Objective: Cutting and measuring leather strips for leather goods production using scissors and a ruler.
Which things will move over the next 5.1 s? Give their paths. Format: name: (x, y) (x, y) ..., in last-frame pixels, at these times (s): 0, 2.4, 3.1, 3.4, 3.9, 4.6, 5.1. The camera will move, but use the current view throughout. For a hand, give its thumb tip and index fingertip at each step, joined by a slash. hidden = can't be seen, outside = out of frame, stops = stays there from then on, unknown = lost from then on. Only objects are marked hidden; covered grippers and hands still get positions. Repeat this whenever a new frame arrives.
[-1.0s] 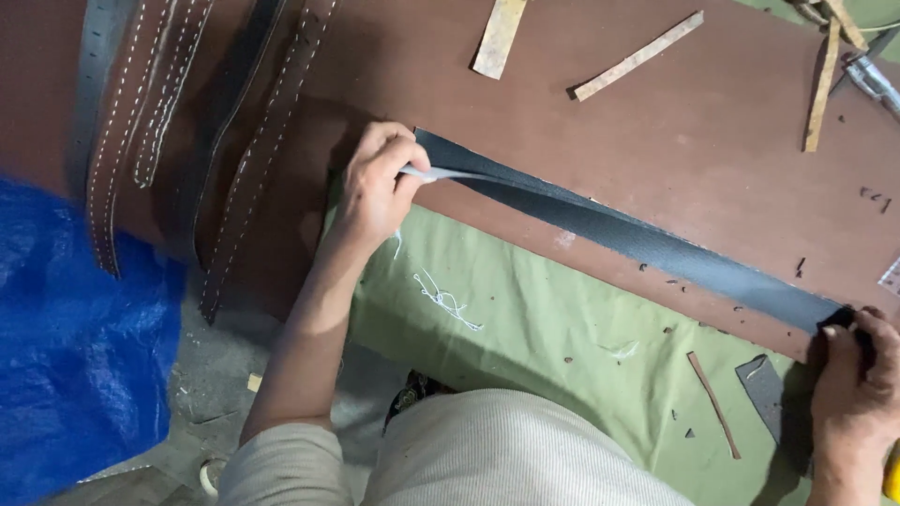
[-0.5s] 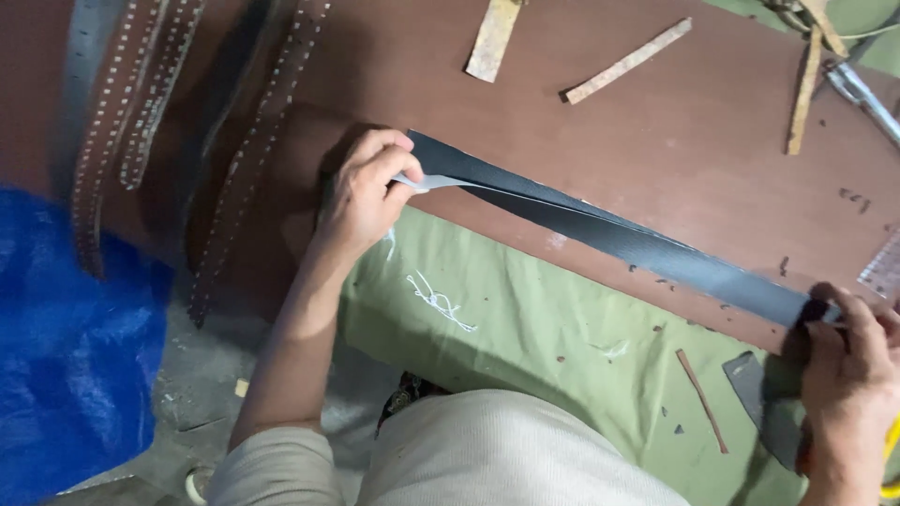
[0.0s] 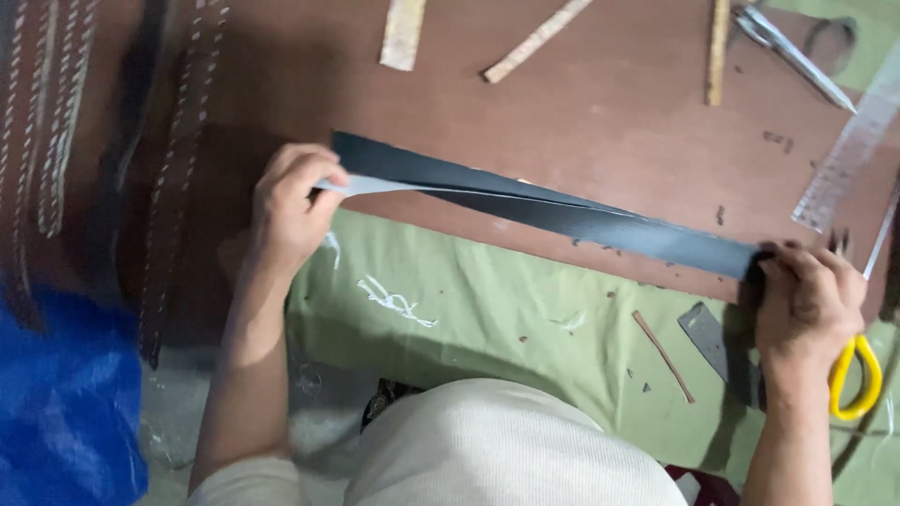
black leather strip: (551, 218) (486, 344) (495, 356) (495, 356) (495, 356) (488, 341) (472, 361)
mottled half-moon leather scrap: hidden (869, 270) (545, 224) (530, 232) (526, 189) (428, 198) (581, 146)
left hand: (326, 185)/(339, 183) (324, 251)/(311, 211) (493, 186)/(484, 202) (459, 147)/(463, 177) (473, 147)/(481, 129) (420, 239)/(424, 222) (558, 160)/(548, 150)
right hand: (778, 262)/(781, 254) (846, 347)/(843, 350) (668, 346)/(658, 311) (629, 338)/(621, 340) (608, 314)/(596, 310) (574, 357)/(583, 332) (664, 311)/(647, 290)

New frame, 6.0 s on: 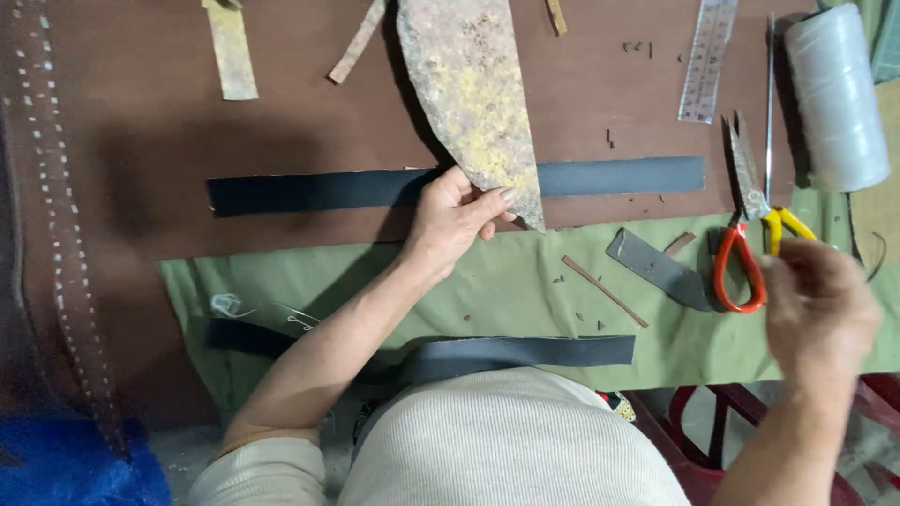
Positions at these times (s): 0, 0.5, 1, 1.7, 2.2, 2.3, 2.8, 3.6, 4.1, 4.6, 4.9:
mottled half-moon leather scrap: (475, 91) (474, 92) (428, 150) (487, 188) (515, 190) (519, 191) (526, 188) (522, 203) (497, 204) (494, 129) (505, 103)
left hand: (512, 195)/(509, 182) (513, 195)/(507, 181) (485, 221)/(472, 213) (465, 215)/(460, 220) (496, 217)/(491, 222) (501, 219)/(497, 224) (509, 220)/(506, 237) (514, 242)/(521, 267) (550, 254)/(555, 250) (585, 213)/(570, 237) (564, 216)/(557, 215)
right hand: (758, 263)/(772, 249) (696, 258)/(705, 241) (602, 246)/(598, 236) (706, 194)/(718, 189) (700, 203)/(702, 196) (699, 203)/(702, 193) (684, 203)/(689, 178) (689, 204)/(682, 180) (689, 205)/(680, 184) (751, 211)/(754, 184) (718, 252)/(699, 230)

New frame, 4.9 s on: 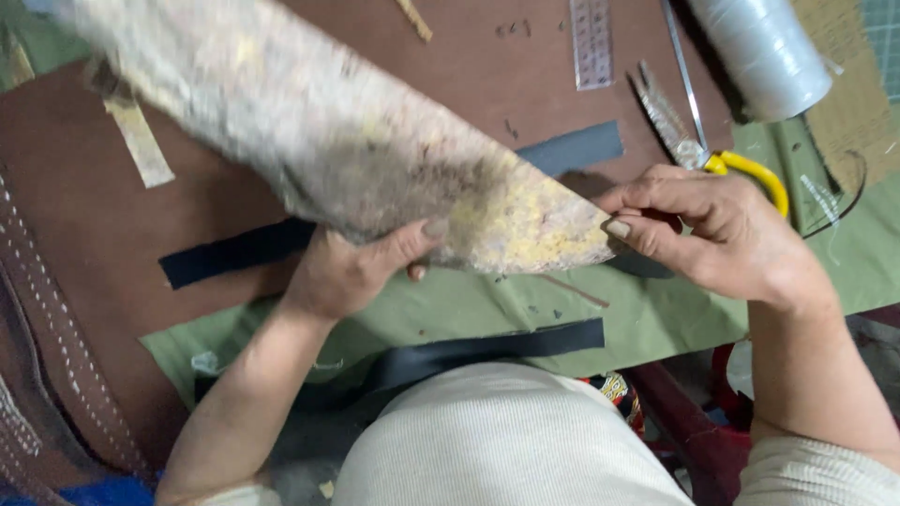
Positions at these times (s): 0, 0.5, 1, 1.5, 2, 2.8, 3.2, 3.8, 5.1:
mottled half-moon leather scrap: (352, 141) (402, 135) (345, 130) (341, 130) (328, 129) (342, 260) (388, 242) (391, 231) (391, 231)
clear plastic ruler: (591, 42) (591, 42) (591, 42) (591, 42) (591, 42) (591, 42) (591, 42) (591, 42) outside
left hand: (436, 236)/(438, 233) (449, 228)/(432, 237) (431, 232)/(426, 230) (430, 223)/(389, 239) (426, 223)/(400, 239) (298, 276)/(288, 272) (331, 275)/(324, 283) (332, 288)/(330, 287) (228, 255)/(200, 244)
right hand: (616, 233)/(596, 213) (526, 257)/(521, 261) (451, 225)/(445, 233) (714, 206)/(716, 170) (695, 231)/(722, 182) (531, 210)/(523, 206) (549, 178)/(563, 163) (579, 60)/outside (626, 42)/(641, 3)

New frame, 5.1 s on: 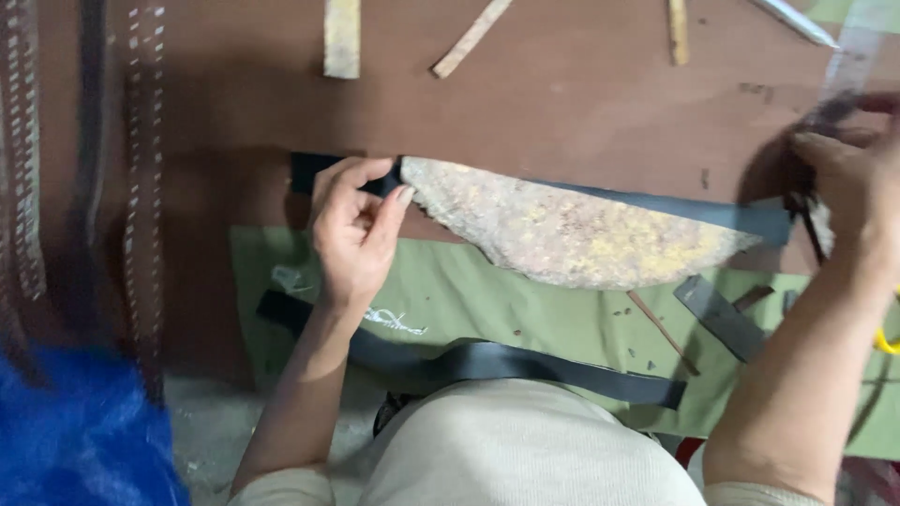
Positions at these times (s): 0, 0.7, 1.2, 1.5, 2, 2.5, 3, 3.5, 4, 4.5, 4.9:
clear plastic ruler: (855, 56) (826, 83) (674, 160) (555, 219) (549, 199) (557, 188) (568, 185) (592, 184) (622, 181) (621, 183) (600, 194)
left hand: (402, 189)/(386, 166) (407, 204)/(396, 188) (394, 175)/(385, 142) (411, 193)/(418, 176) (451, 207)/(441, 167) (458, 208)/(449, 171) (453, 195)/(450, 173) (455, 196)/(452, 168) (460, 195)/(457, 167) (461, 203)/(458, 167) (518, 243)/(520, 207)
right hand: (796, 144)/(829, 116) (827, 123)/(837, 133) (827, 343)/(813, 332) (739, 301)/(732, 293) (722, 268)/(722, 267) (721, 260)/(722, 257) (717, 252)/(733, 245) (699, 270)/(738, 231) (703, 264)/(739, 227) (704, 262)/(736, 232) (702, 264)/(733, 234)

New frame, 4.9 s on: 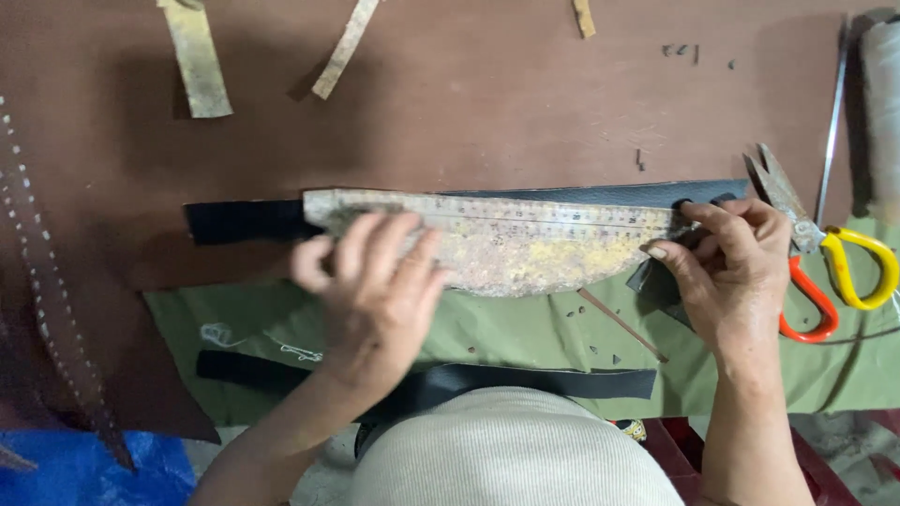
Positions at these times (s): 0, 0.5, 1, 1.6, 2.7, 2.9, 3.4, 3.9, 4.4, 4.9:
left hand: (451, 261)/(439, 229) (497, 284)/(489, 236) (494, 280)/(484, 238) (395, 231)/(375, 196) (486, 279)/(488, 220) (487, 277)/(491, 219) (485, 278)/(488, 221) (483, 279)/(489, 225) (486, 280)/(488, 230) (467, 317)/(474, 303)
right hand: (655, 248)/(684, 212) (661, 251)/(690, 211) (550, 241)/(550, 198) (550, 235)/(548, 201) (538, 234)/(546, 198) (533, 231)/(545, 199) (604, 258)/(627, 205) (595, 246)/(606, 205) (594, 249)/(616, 208) (615, 248)/(636, 217)

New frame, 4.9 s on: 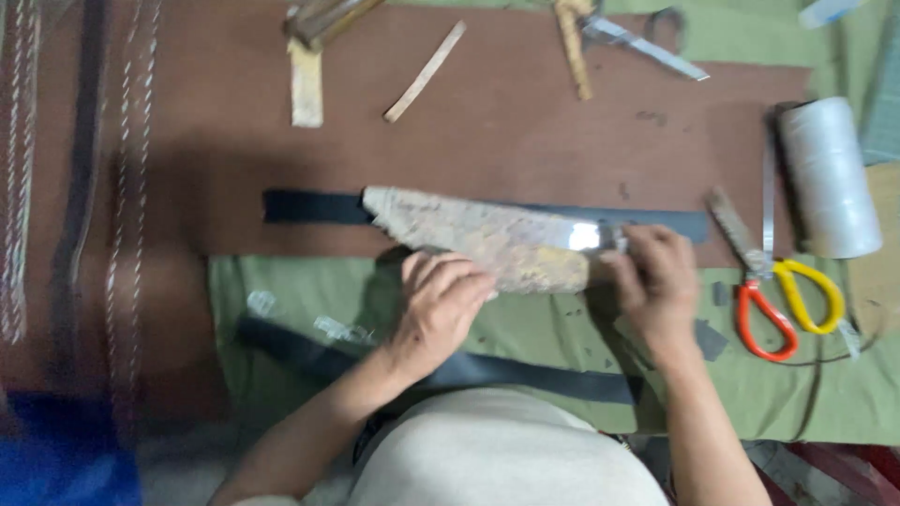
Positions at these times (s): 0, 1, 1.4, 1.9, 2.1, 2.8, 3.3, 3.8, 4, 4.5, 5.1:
black leather strip: (447, 372) (447, 372) (449, 363) (396, 278) (316, 247) (329, 233) stops
silver pen: (645, 48) (645, 48) (645, 48) (645, 48) (645, 48) (603, 93) (497, 247) (491, 240) (491, 240) (492, 239) (497, 232)
left hand: (486, 290)/(493, 275) (412, 319)/(416, 302) (454, 375)/(446, 368) (368, 319)/(367, 294) (284, 284)/(284, 267) (394, 275)/(391, 267) (437, 252)/(424, 218) (426, 246)/(416, 218) (392, 224)/(398, 228) (428, 218)/(416, 196) (422, 224)/(413, 199)
right hand: (607, 254)/(623, 226) (871, 336)/(884, 340) (724, 274)/(737, 257) (652, 187)/(668, 196) (658, 119)/(658, 124) (640, 121)/(649, 140) (547, 277)/(525, 228) (548, 270)/(521, 226) (547, 272)/(520, 227) (551, 276)/(517, 225) (547, 271)/(514, 223)

